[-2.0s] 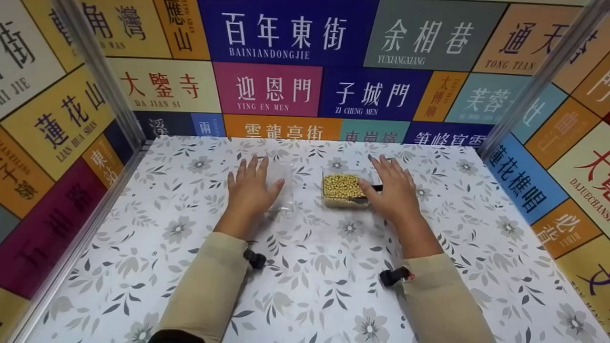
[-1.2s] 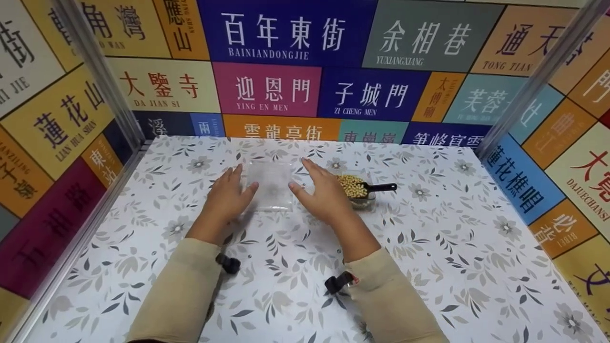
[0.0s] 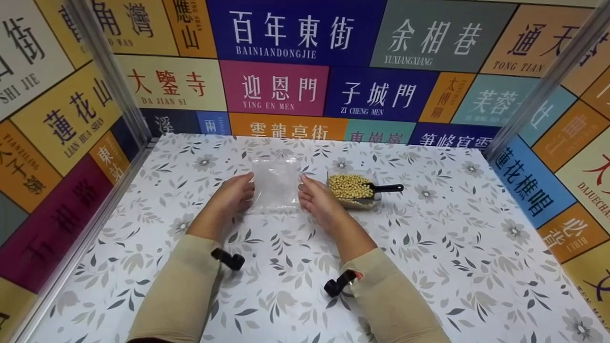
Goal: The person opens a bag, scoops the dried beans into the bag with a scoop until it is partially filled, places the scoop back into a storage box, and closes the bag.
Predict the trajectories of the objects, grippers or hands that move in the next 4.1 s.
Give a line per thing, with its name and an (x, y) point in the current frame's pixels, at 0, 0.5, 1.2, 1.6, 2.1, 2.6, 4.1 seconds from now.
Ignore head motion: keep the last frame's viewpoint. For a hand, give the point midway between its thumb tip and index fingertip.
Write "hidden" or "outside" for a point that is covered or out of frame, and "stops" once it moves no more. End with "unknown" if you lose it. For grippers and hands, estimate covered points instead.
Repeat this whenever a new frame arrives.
clear plastic zip bag: (276, 184) (276, 178) (287, 173) (302, 171) (323, 174) (324, 183) (326, 189)
left hand: (258, 172) (259, 167) (272, 164) (287, 165) (305, 165) (305, 159) (338, 154)
right hand: (309, 174) (308, 171) (320, 167) (336, 169) (354, 173) (359, 167) (344, 154)

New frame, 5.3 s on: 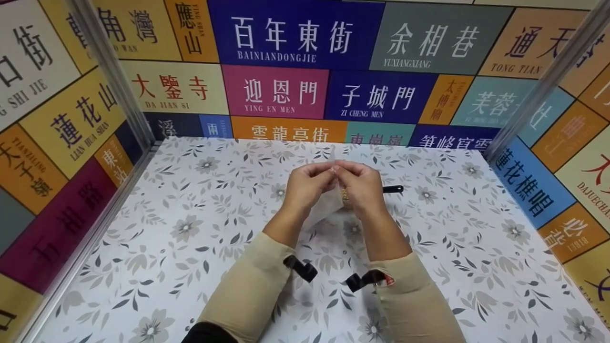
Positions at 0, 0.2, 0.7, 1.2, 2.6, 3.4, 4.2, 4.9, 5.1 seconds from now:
left hand: (341, 163) (340, 164) (336, 165) (332, 167) (325, 165) (335, 169) (337, 170) (333, 167) (332, 166)
right hand: (340, 160) (342, 160) (344, 160) (348, 160) (363, 159) (360, 158) (359, 158) (369, 154) (377, 155)

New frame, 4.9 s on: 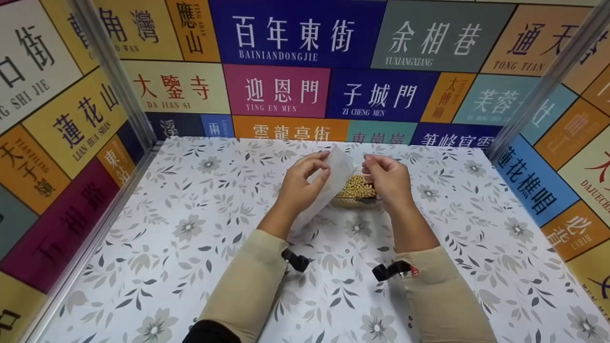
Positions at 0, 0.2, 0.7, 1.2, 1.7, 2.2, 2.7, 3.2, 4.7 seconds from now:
clear plastic zip bag: (332, 183) (332, 183) (329, 182) (327, 182) (327, 182) (326, 182) (322, 180) stops
black plastic scoop: (372, 193) (372, 193) (372, 193) (376, 187) (377, 187) (373, 187) (373, 178) (372, 164) (344, 145)
left hand: (335, 165) (335, 165) (333, 162) (331, 161) (331, 162) (330, 160) (326, 158) (323, 157) (321, 155)
right hand: (371, 153) (379, 154) (386, 172) (383, 183) (385, 183) (387, 182) (389, 176) (392, 160) (370, 136)

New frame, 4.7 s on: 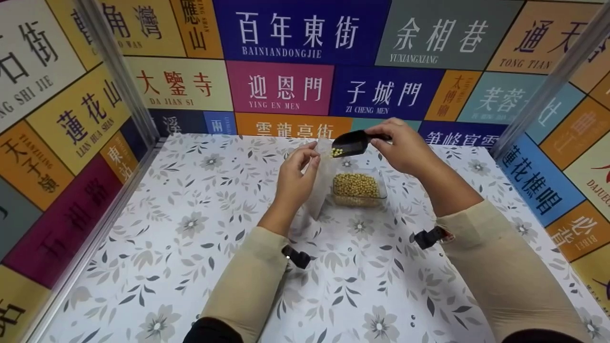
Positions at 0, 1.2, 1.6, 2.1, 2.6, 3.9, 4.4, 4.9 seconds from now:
black plastic scoop: (356, 143) (382, 166) (379, 172) (374, 177) (368, 180) stops
right hand: (374, 134) (400, 158) (397, 165) (389, 169) (382, 173) (376, 173) (379, 172) (385, 172)

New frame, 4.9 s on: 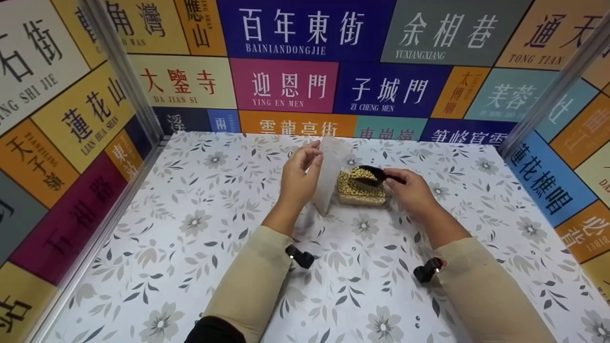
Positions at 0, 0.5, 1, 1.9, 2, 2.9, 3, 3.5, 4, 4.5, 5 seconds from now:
black plastic scoop: (370, 175) (373, 165) (379, 144) (354, 138) (354, 138) (367, 137) (372, 140) (385, 172) (383, 185) (379, 186) (375, 186)
right hand: (390, 170) (393, 161) (400, 139) (375, 129) (374, 128) (388, 129) (393, 132) (404, 164) (401, 175) (394, 178) (389, 179)

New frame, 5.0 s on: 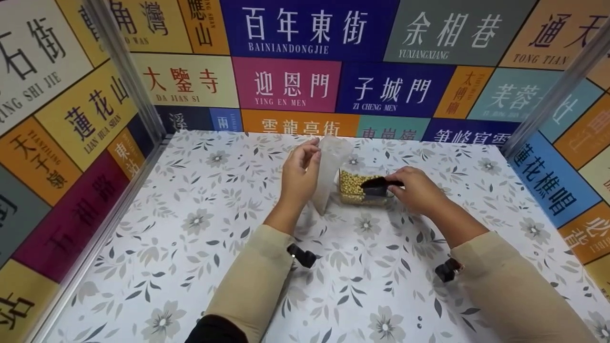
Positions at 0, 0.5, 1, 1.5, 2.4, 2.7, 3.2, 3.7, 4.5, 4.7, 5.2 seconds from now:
black plastic scoop: (377, 186) (374, 185) (370, 185) (367, 185) (366, 182) (366, 182) (371, 180) (381, 173) (378, 142) (366, 138) (359, 135)
right hand: (392, 179) (387, 178) (382, 179) (378, 180) (381, 175) (383, 176) (392, 174) (401, 170) (400, 138) (389, 130) (378, 126)

